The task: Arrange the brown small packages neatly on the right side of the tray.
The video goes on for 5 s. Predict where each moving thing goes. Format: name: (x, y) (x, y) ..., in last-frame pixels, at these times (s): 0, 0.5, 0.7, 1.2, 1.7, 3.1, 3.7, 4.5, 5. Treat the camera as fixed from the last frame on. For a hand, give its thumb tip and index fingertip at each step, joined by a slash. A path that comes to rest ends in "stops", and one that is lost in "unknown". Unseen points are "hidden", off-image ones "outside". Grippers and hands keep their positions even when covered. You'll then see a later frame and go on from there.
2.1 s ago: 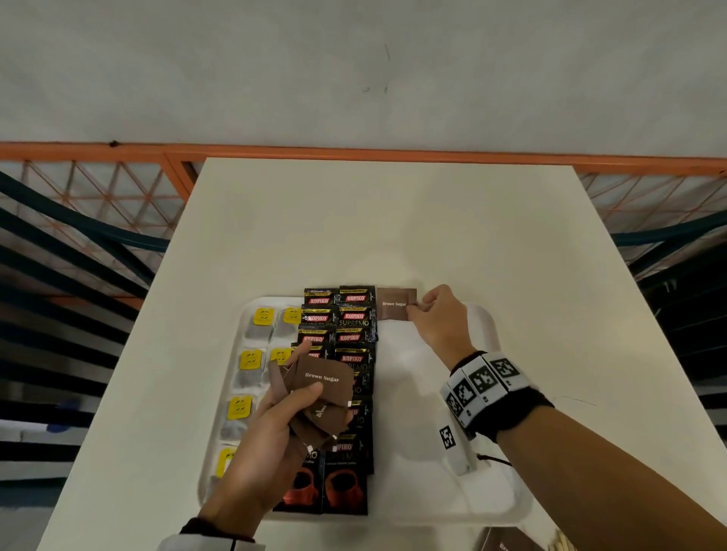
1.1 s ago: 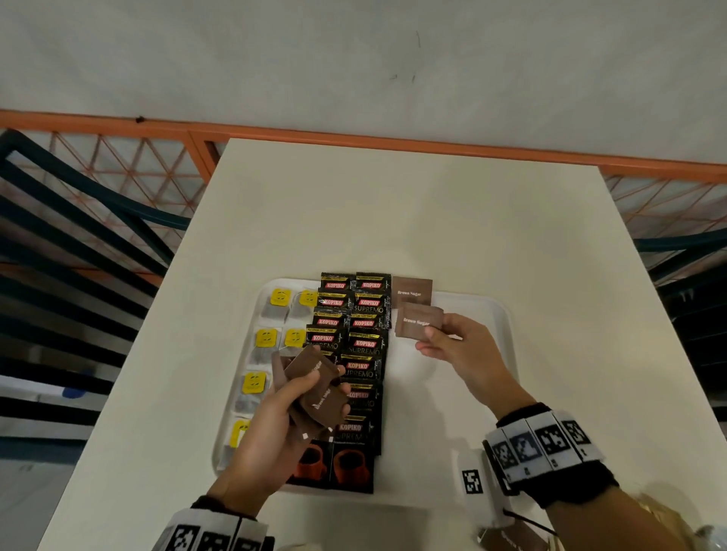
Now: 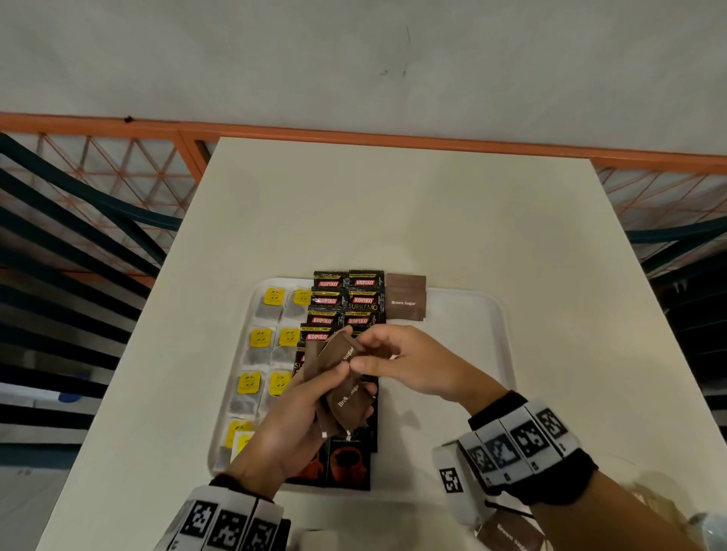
bunch of brown sugar packets: (336, 386) (324, 385) (326, 384) (322, 381) (326, 381) (320, 388) (326, 387) (319, 392) (323, 393)
brown sugar packet: (340, 353) (356, 363) (366, 353) (404, 314) stops
brown sugar packet: hidden hidden hidden hidden hidden hidden (360, 377) (405, 348) (406, 351)
left hand: (352, 362)/(363, 339) (338, 368)/(346, 345) (341, 366)/(349, 347) (328, 378)/(342, 340) (340, 380)/(346, 349) (335, 382)/(337, 346) (352, 380)/(348, 352) (327, 387)/(336, 350) (348, 391)/(342, 355)
right hand: (352, 359)/(351, 354) (376, 370)/(371, 372) (388, 359)/(385, 357) (418, 321)/(423, 320) (421, 319)/(428, 320) (413, 337)/(425, 337) (372, 378)/(364, 369) (419, 351)/(423, 354) (380, 377)/(371, 378)

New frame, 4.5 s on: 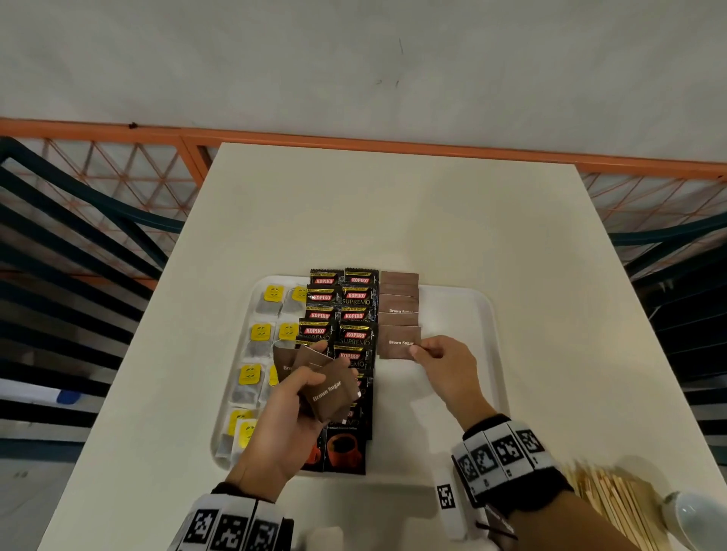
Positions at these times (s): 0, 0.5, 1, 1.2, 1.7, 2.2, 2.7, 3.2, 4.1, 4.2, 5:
bunch of brown sugar packets: (317, 379) (321, 381) (328, 400) (319, 407) (291, 459) (299, 472) (301, 443) (285, 446) (289, 445) (288, 445) (293, 433)
brown sugar packet: hidden (358, 387) (372, 403) (374, 414) (403, 368) (396, 361) (396, 380) (396, 380) hidden hidden hidden
brown sugar packet: hidden hidden hidden hidden hidden hidden (329, 518) (404, 425) (395, 390) (396, 396) (396, 396)
left hand: (325, 375)/(333, 340) (345, 379)/(339, 345) (368, 418)/(360, 377) (357, 419)/(352, 385) (315, 438)/(317, 412) (316, 463)/(321, 420) (332, 438)/(329, 412) (306, 436)/(315, 410) (311, 442)/(314, 421) (311, 439)/(312, 423) (323, 432)/(323, 414)
right hand: (413, 344)/(416, 347) (374, 365)/(366, 366) (385, 397)/(375, 393) (387, 411)/(381, 409) (414, 368)/(413, 372) (406, 357)/(416, 360) (346, 449)/(353, 449) (412, 416)/(412, 402) (406, 373)/(420, 370) (388, 378)/(392, 382) (342, 449)/(344, 439)

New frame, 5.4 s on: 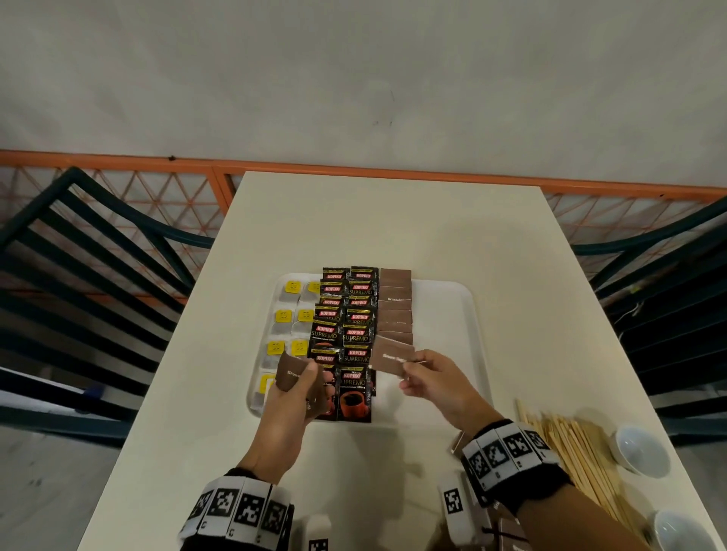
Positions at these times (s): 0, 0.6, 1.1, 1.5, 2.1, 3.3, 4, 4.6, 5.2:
bunch of brown sugar packets: (299, 381) (315, 384) (337, 393) hidden hidden hidden hidden hidden hidden
brown sugar packet: hidden hidden (352, 372) (395, 361) (396, 366) hidden hidden hidden hidden
brown sugar packet: hidden hidden hidden (345, 402) (373, 392) (394, 380) stops
pile of brown sugar packets: hidden hidden hidden hidden hidden (482, 538) (444, 514) (412, 493) (435, 470)
left hand: (314, 362)/(321, 361) (320, 377)/(337, 365) (352, 377)/(355, 373) (344, 398)/(359, 385) (363, 386)/(372, 375) outside/(478, 496) outside/(423, 532) (393, 498)/(426, 441) (389, 457)/(407, 446)
right hand: (403, 365)/(401, 364) (405, 361)/(409, 367) (359, 382)/(364, 378) (406, 368)/(407, 364) (411, 366)/(422, 367) (473, 463)/(483, 432) (501, 498)/(505, 474) (425, 530)/(423, 458) (447, 490)/(453, 459)

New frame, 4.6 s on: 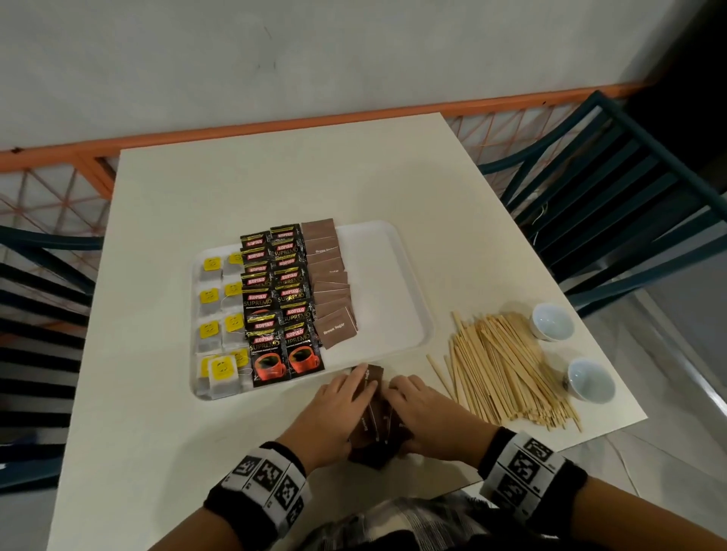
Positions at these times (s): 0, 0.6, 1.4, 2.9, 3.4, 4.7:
pile of brown sugar packets: (375, 418) (388, 390) (339, 343) (239, 375) (268, 386) (253, 383)
brown sugar packet: hidden hidden hidden (343, 419) (316, 344) (324, 334)
left hand: (359, 428)/(378, 370) (345, 393)/(359, 379) (305, 362)/(315, 338) (258, 370)/(267, 354) (286, 388)/(299, 378) (274, 385)/(278, 372)
right hand: (392, 444)/(378, 386) (402, 404)/(402, 376) (340, 359)/(335, 324) (362, 426)/(357, 403) (361, 343)/(347, 325) (349, 332)/(354, 328)

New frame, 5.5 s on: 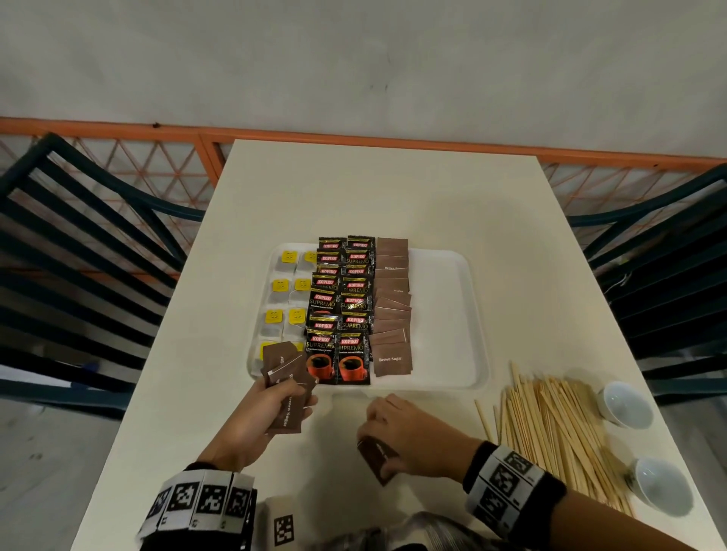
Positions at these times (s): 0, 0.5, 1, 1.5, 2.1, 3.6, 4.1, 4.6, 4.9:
pile of brown sugar packets: (287, 385) (291, 383) (289, 388) (303, 385) (298, 367) (321, 364) (313, 363) (298, 356) (289, 357)
brown sugar packet: (377, 458) (379, 379) (394, 361) (390, 374) stops
brown sugar packet: hidden hidden hidden hidden (342, 377) (388, 343) hidden hidden hidden
brown sugar packet: hidden hidden hidden hidden hidden hidden (355, 363) (396, 323) (391, 333)
left hand: (303, 389)/(311, 375) (310, 387)/(318, 373) (305, 391)/(315, 379) (324, 391)/(329, 369) (324, 365)/(326, 351) (334, 371)/(336, 349) (341, 369)/(340, 345) (318, 352)/(324, 344) (300, 353)/(315, 343)
right hand: (375, 467)/(358, 427) (392, 371)/(384, 371) (407, 355)/(409, 351) (396, 345)/(403, 338) (355, 372)/(353, 368) (381, 353)/(380, 360) (370, 359)/(364, 353) (404, 334)/(399, 323) (403, 337)/(406, 332)

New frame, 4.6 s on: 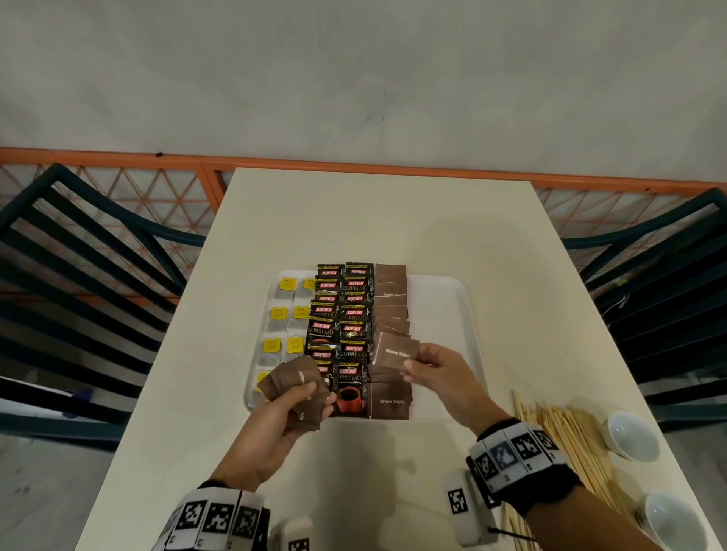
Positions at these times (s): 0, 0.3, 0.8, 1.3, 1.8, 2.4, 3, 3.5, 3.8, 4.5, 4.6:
pile of brown sugar packets: (295, 390) (287, 391) (300, 389) (315, 381) (312, 377) (302, 371) (333, 374) (363, 373) (345, 356) (316, 346) (318, 346)
brown sugar packet: (395, 352) (390, 361) (390, 371) hidden hidden (391, 374) stops
brown sugar packet: hidden hidden hidden (345, 373) (365, 387) (392, 345) stops
brown sugar packet: hidden hidden hidden hidden hidden hidden hidden (396, 369) (394, 352) (387, 325) (387, 325)
left hand: (316, 385)/(322, 376) (298, 386)/(313, 375) (315, 389)/(320, 375) (345, 384)/(345, 366) (342, 378)/(336, 360) (317, 369)/(328, 353) (350, 374)/(350, 357) (396, 385)/(399, 360) (373, 364)/(373, 347) (331, 344)/(330, 325) (333, 345)/(330, 325)
right hand: (404, 365)/(398, 353) (403, 366)/(406, 361) (402, 370)/(413, 363) (351, 389)/(352, 379) (377, 383)/(380, 378) (402, 346)/(405, 343) (405, 336)/(406, 347) (408, 375)/(411, 374) (406, 358)/(408, 355) (395, 326)/(397, 323) (395, 325)/(399, 322)

